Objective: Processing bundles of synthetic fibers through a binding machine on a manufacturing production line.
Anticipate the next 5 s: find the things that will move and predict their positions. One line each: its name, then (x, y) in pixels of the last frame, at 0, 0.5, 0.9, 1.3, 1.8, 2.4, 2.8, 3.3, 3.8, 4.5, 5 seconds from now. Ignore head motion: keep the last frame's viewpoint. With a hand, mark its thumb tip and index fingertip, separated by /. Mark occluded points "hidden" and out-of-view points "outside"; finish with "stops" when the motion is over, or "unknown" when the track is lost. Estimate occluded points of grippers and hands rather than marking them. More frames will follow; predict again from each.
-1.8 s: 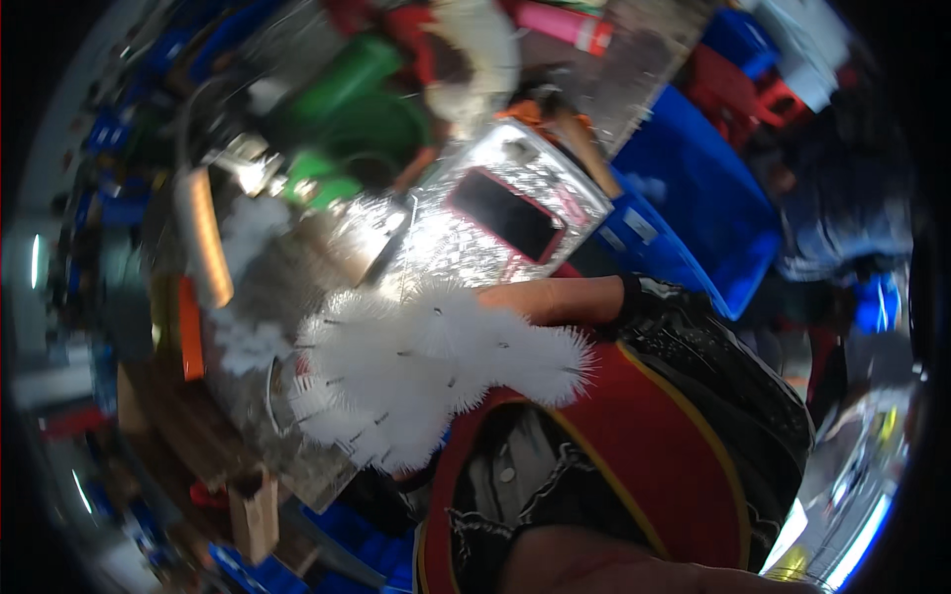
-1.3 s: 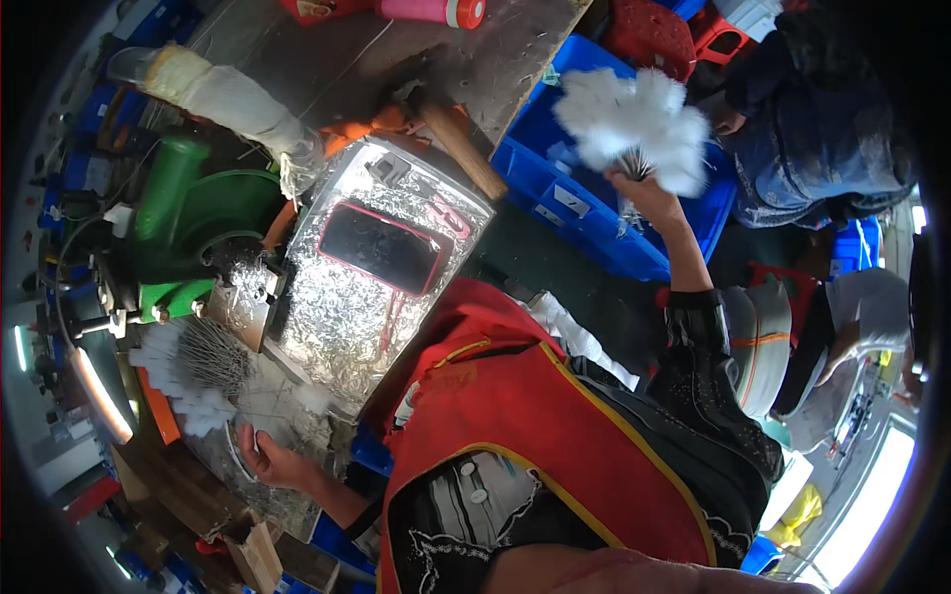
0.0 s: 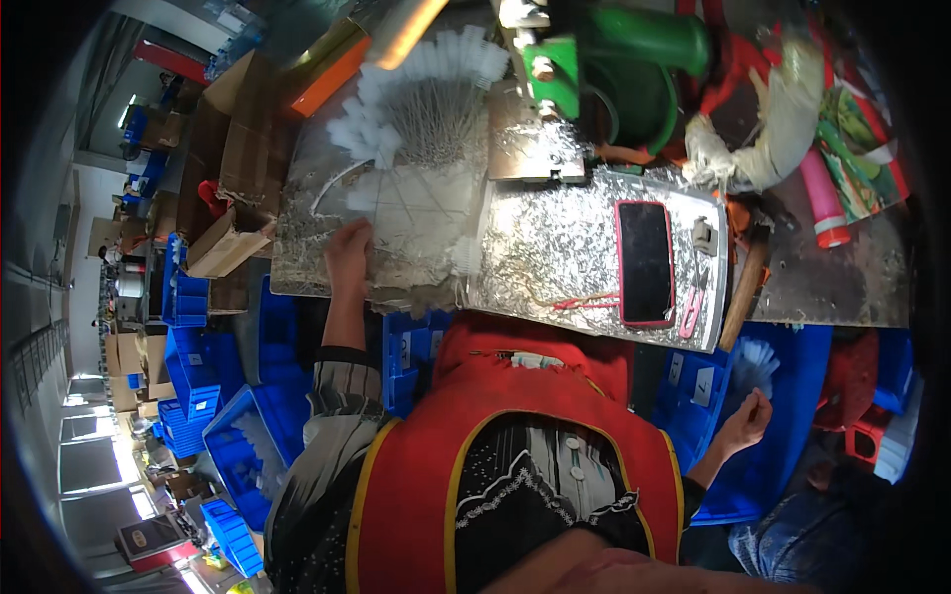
bundle of white wire-stem brushes: (371, 140) (371, 140) (373, 155) (356, 147) (347, 134) (334, 167) (312, 188) (306, 197) (251, 209) (280, 202) (368, 195)
left hand: (368, 231)/(369, 224) (402, 184)/(400, 175) (408, 174)/(399, 168) (379, 165)/(373, 162) (382, 138)/(379, 142) (371, 160)/(374, 154) (363, 168)/(365, 168) (341, 180)/(338, 178) (280, 187)/(285, 182) (309, 178)/(321, 179) (380, 206)/(392, 174)
right hand: (752, 394)/(754, 389) (497, 251)/(505, 249) (445, 212)/(435, 201) (428, 107)/(450, 97) (408, 172)/(410, 167) (408, 148)/(408, 133) (386, 205)/(378, 198) (378, 170)/(380, 165) (380, 172)/(394, 182) (469, 147)/(492, 172) (410, 168)/(413, 161)

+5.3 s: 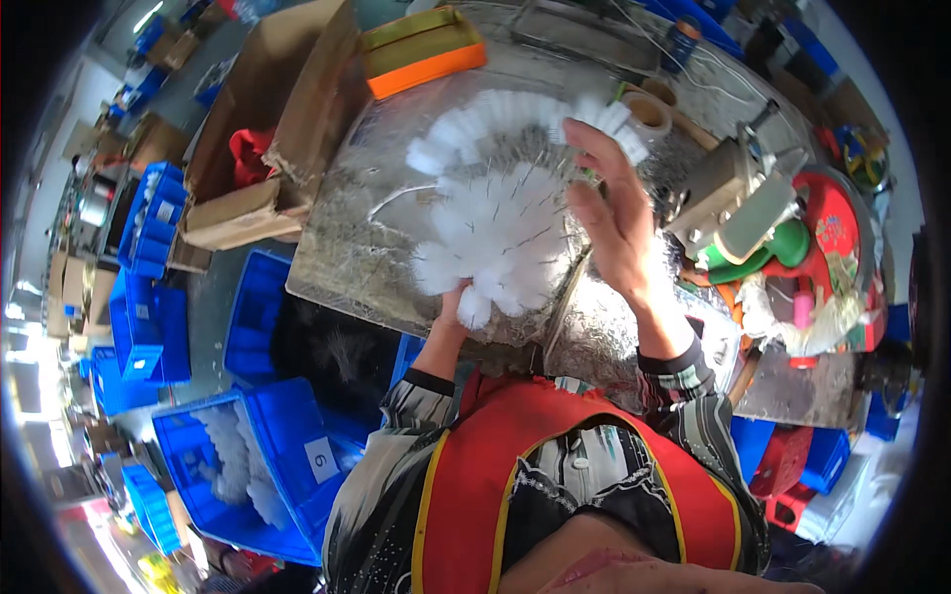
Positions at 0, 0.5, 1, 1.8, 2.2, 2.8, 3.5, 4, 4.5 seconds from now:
bundle of white wire-stem brushes: (493, 242) (546, 296) (598, 241) (476, 245) (519, 229) (489, 236) (490, 252) (485, 265) (592, 278)
left hand: (454, 257)/(484, 236) (613, 374)/(641, 379) (661, 435)/(687, 436) (617, 318)/(643, 296) (457, 307)/(451, 281) (446, 336)/(450, 339) (489, 262)/(484, 246) (465, 257)/(458, 243) (565, 241)/(570, 222)
right hand: (568, 192)/(575, 138) (505, 246)/(510, 164) (531, 272)/(535, 232) (501, 284)/(499, 246) (491, 264)/(498, 260) (498, 284)/(503, 276) (505, 293)/(496, 266) (741, 333)/(739, 331) (779, 308)/(773, 307)

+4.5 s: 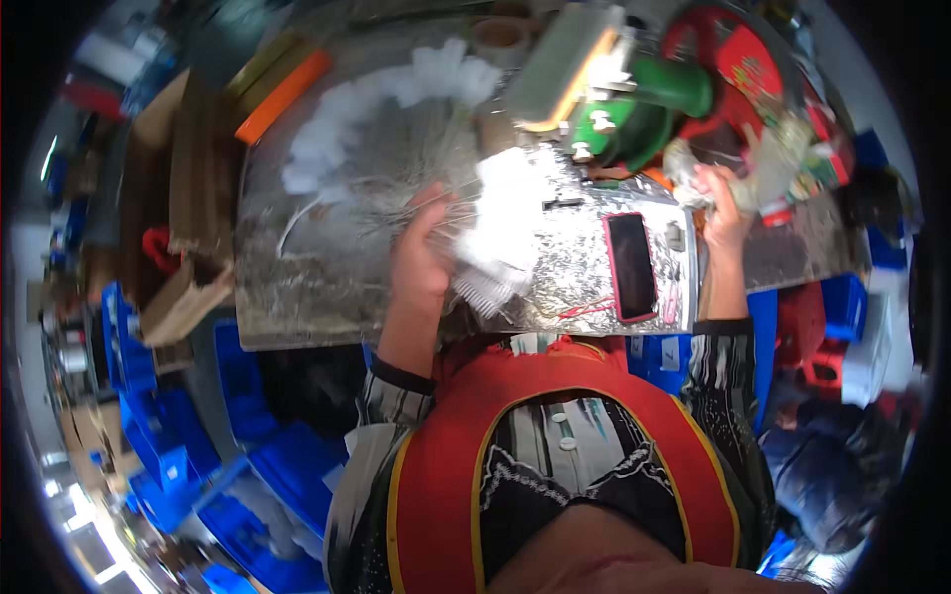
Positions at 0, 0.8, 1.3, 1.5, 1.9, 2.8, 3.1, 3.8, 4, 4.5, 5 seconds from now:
bundle of white wire-stem brushes: (483, 230) (486, 199) (488, 197) (483, 199) (484, 196) (489, 199) (491, 197) (494, 190) (496, 187) (486, 197) (482, 199)
left hand: (436, 209)/(438, 187) (458, 162)/(456, 155) (458, 161)/(457, 152) (452, 165)/(451, 154) (449, 158)/(448, 150) (468, 167)/(463, 146) (467, 163)/(462, 149) (466, 152)/(455, 144) (467, 151)/(454, 141) (451, 171)/(443, 147) (451, 171)/(439, 147)
right hand: (713, 173)/(705, 175) (738, 165)/(739, 185) (721, 171)/(720, 193) (733, 167)/(732, 185) (749, 150)/(754, 177) (733, 164)/(738, 194) (733, 165)/(738, 195) (758, 137)/(764, 163) (719, 174)/(714, 184) (738, 161)/(737, 175) (747, 154)/(750, 175)

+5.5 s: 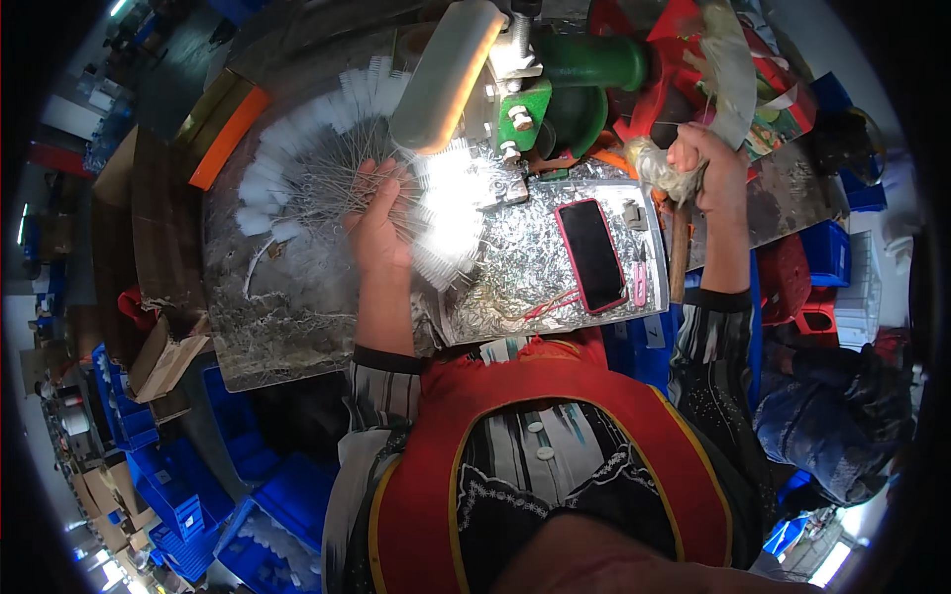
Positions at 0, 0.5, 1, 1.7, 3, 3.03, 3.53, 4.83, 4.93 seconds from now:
bundle of white wire-stem brushes: (431, 208) (435, 199) (443, 204) (446, 195) (438, 204) (437, 204) (422, 208) stops
left hand: (394, 183)/(375, 162) (397, 165)/(378, 151) (411, 168)/(400, 167) (409, 159)/(396, 160) (419, 160)/(415, 159) (420, 160)/(415, 159) (393, 176)/(391, 157) (382, 180)/(380, 150) (385, 183)/(381, 152)
right hand: (687, 125)/(692, 148) (686, 131)/(688, 151) (692, 118)/(702, 149) (668, 145)/(666, 158) (702, 112)/(712, 144) (699, 115)/(709, 146) (680, 137)/(683, 156) (686, 130)/(691, 158) (693, 123)/(701, 154)

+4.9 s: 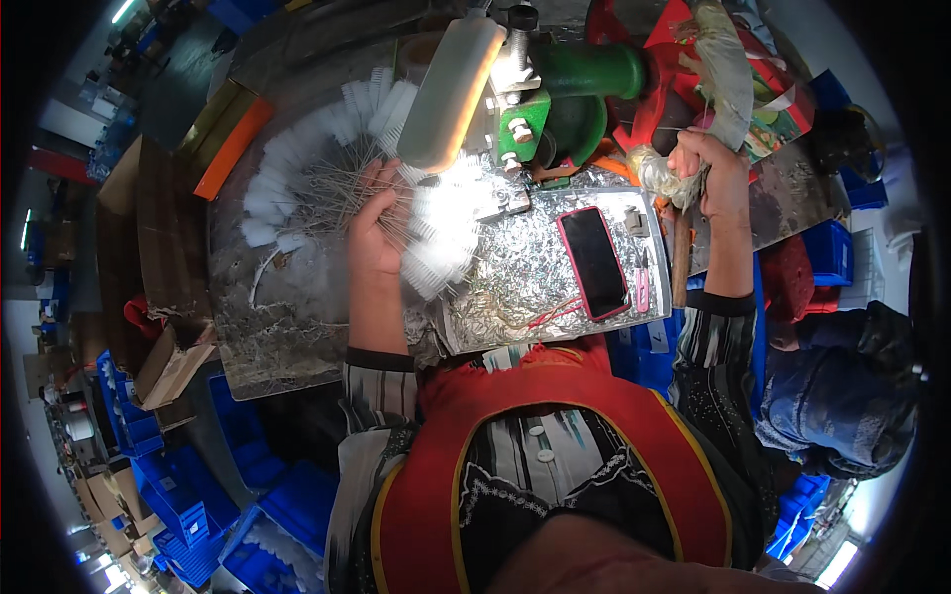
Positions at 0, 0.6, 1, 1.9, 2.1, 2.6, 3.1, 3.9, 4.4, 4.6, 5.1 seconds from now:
left hand: (388, 194)/(383, 164) (398, 182)/(395, 152) (393, 189)/(382, 156) (398, 199)/(404, 177) (395, 200)/(393, 173) (399, 197)/(383, 166) (407, 188)/(396, 154) (411, 187)/(399, 153) (397, 191)/(377, 166) (392, 192)/(372, 171) (401, 194)/(408, 173)
right hand: (690, 128)/(699, 158) (689, 129)/(696, 154) (679, 144)/(685, 171) (684, 133)/(691, 160) (685, 136)/(690, 162) (697, 110)/(710, 140) (672, 150)/(671, 167) (670, 150)/(666, 152) (703, 104)/(717, 136) (692, 118)/(698, 146) (682, 137)/(686, 158)

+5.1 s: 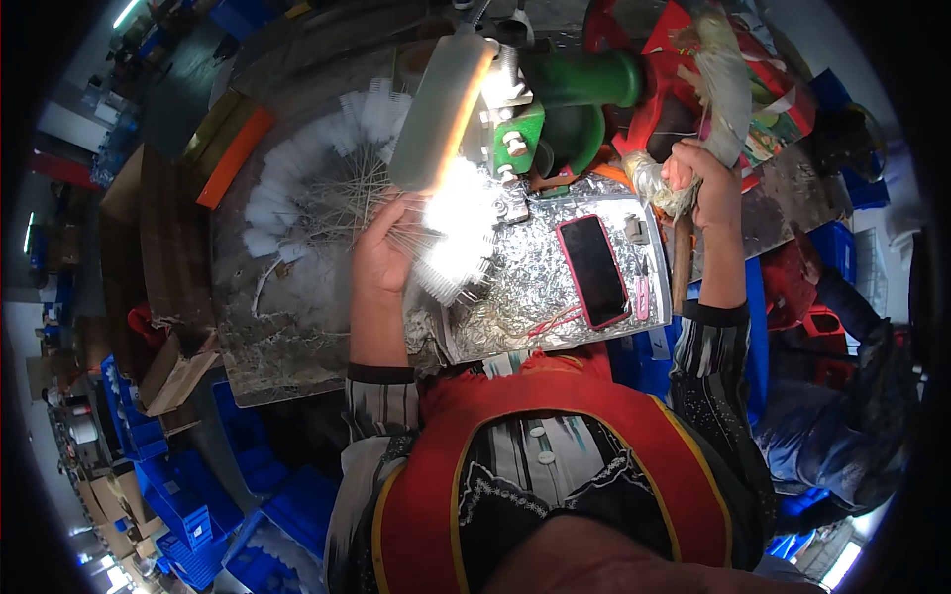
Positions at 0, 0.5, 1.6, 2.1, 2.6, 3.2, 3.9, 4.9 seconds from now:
bundle of white wire-stem brushes: (437, 226) (444, 221) (446, 217) (442, 215) (448, 216) (451, 211) (451, 213) (459, 212)
left hand: (401, 203)/(408, 182) (403, 203)/(403, 182) (409, 191)/(396, 172) (404, 182)/(385, 170) (405, 183)/(398, 176) (415, 174)/(400, 169) (413, 172)/(397, 177) (414, 184)/(397, 174)
right hand: (682, 144)/(687, 166) (692, 134)/(695, 149) (665, 160)/(665, 172) (695, 127)/(698, 148) (680, 142)/(684, 161) (695, 124)/(702, 151) (693, 131)/(705, 161) (688, 137)/(697, 166)

